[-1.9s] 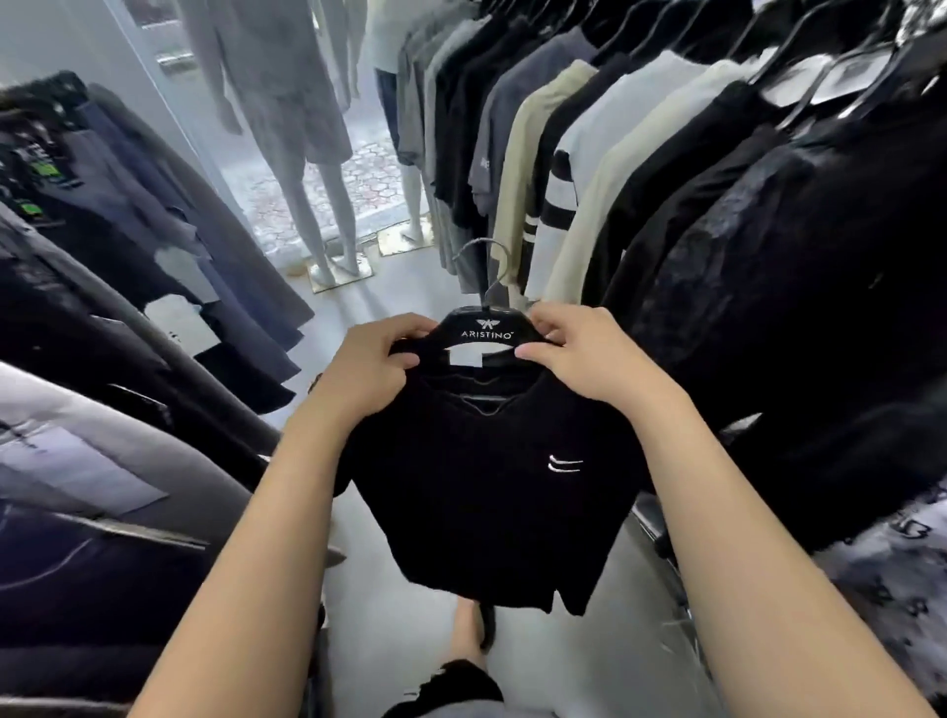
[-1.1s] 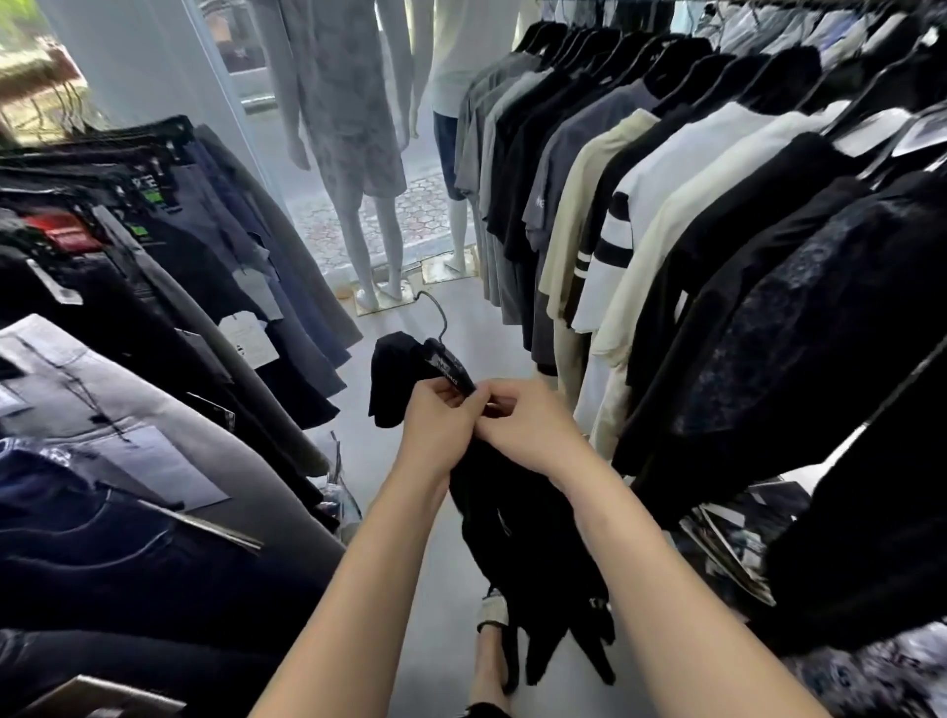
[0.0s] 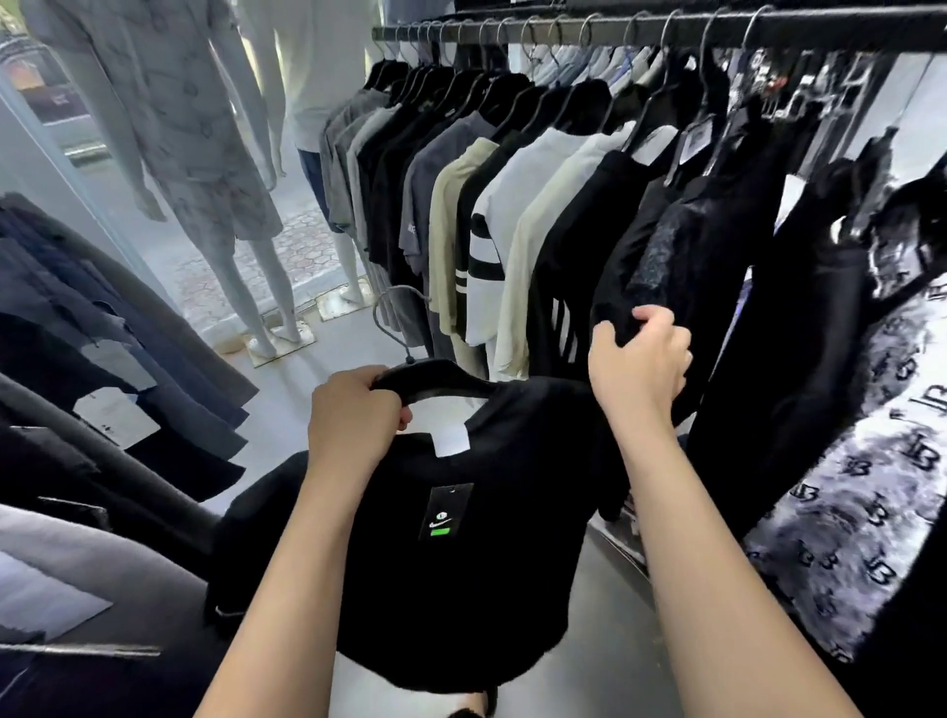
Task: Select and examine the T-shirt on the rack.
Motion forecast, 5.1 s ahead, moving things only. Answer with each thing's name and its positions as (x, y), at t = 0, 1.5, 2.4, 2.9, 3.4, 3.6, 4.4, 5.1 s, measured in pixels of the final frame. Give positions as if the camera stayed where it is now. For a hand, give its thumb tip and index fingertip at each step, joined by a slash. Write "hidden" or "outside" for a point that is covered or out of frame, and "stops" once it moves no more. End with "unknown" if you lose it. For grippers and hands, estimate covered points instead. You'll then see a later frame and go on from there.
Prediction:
black T-shirt on Aristino hanger: (444, 533) (685, 347) (724, 263) stops
black T-shirt with double swoosh logo: hidden (745, 307) (691, 316) (726, 328) (645, 454) (594, 482) (470, 607) (442, 592)
left hand: (388, 416)/(414, 406) (765, 154)/(778, 122) (758, 223)/(778, 201) (798, 197)/(795, 199) (662, 338)/(663, 330) (564, 360)/(577, 339) (357, 437)/(351, 425) (358, 462)/(371, 449)
right hand: (608, 322)/(628, 314) (867, 184)/(870, 175) (945, 182)/(938, 211) (912, 203)/(909, 221) (801, 283)/(801, 275) (705, 341)/(714, 281) (508, 425)/(516, 415) (391, 534)/(388, 522)

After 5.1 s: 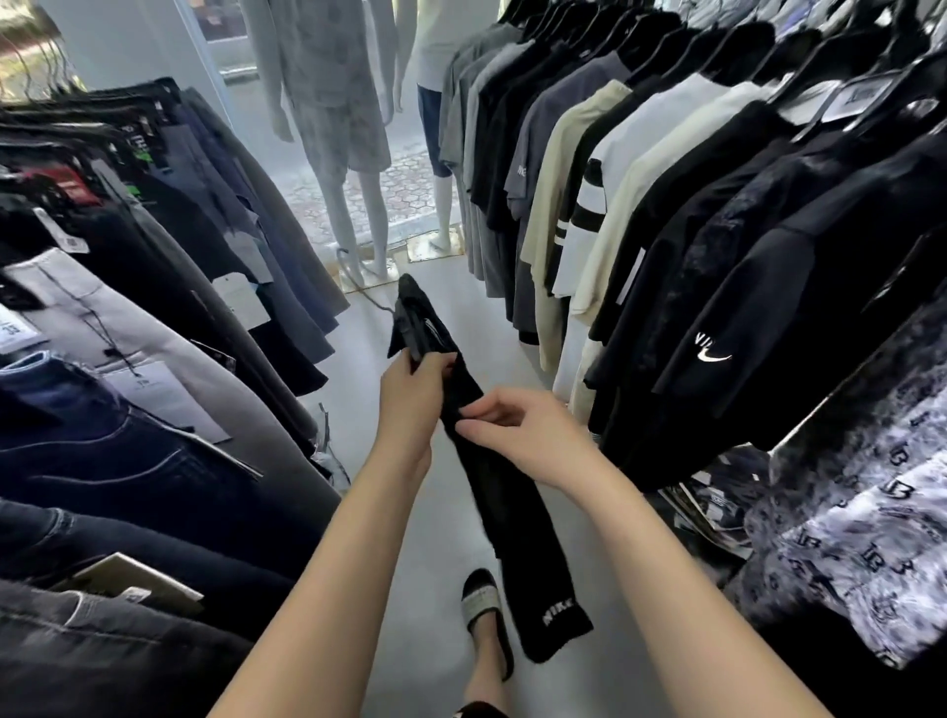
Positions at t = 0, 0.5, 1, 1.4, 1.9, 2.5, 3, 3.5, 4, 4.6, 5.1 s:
black T-shirt on Aristino hanger: (799, 303) (799, 303) (915, 273) outside outside outside (850, 111) (784, 192) (727, 169) (727, 169) hidden
black T-shirt with double swoosh logo: (496, 489) (498, 525) (576, 506) (723, 420) (946, 280) (880, 275) (888, 280) (874, 342) (822, 331) (835, 260) hidden
left hand: (443, 362)/(455, 355) (458, 417)/(493, 421) (581, 392)/(606, 409) (766, 324)/(818, 295) outside outside (924, 150)/outside (913, 179)/outside (804, 142)/(817, 96) (685, 84)/(702, 81) (577, 102)/(585, 90)
right hand: (462, 427)/(461, 417) (589, 365)/(590, 364) (818, 299)/(846, 303) (880, 227)/(831, 253) outside outside outside outside outside (733, 140)/(764, 104) (573, 126)/(591, 91)

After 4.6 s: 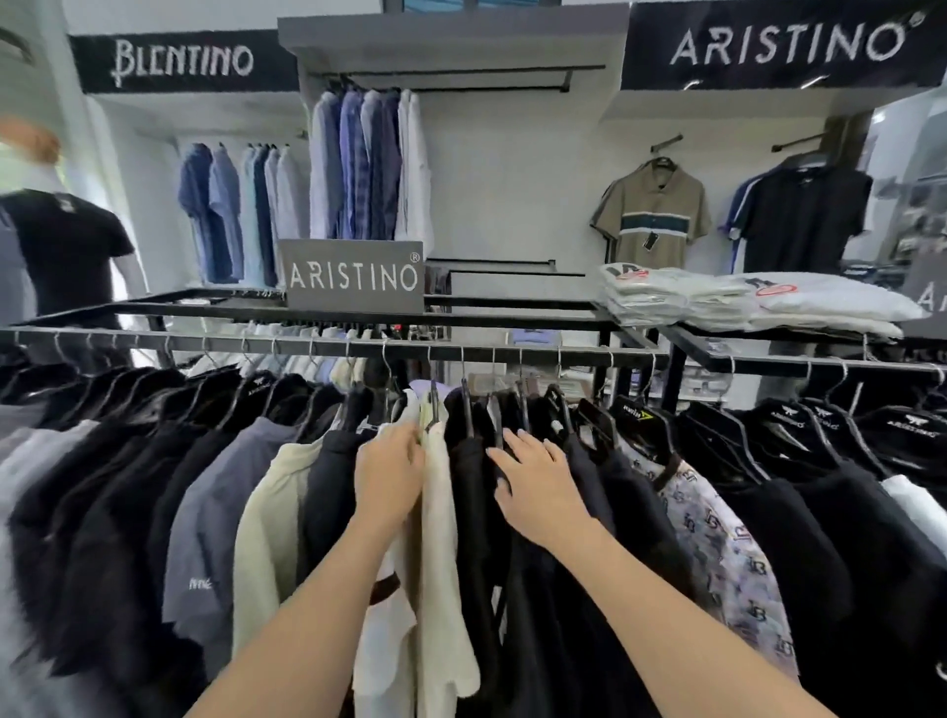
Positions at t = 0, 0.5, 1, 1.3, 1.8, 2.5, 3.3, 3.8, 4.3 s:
left hand: (412, 445)/(418, 437) (280, 486)/(269, 467) (193, 498)/(191, 487) (89, 508)/(91, 485) (1, 488)/(4, 467) outside outside unknown
right hand: (501, 479)/(490, 446) (322, 519)/(312, 476) (211, 496)/(203, 463) (142, 484)/(130, 454) (44, 485)/(42, 462) (8, 500)/(36, 490) outside unknown

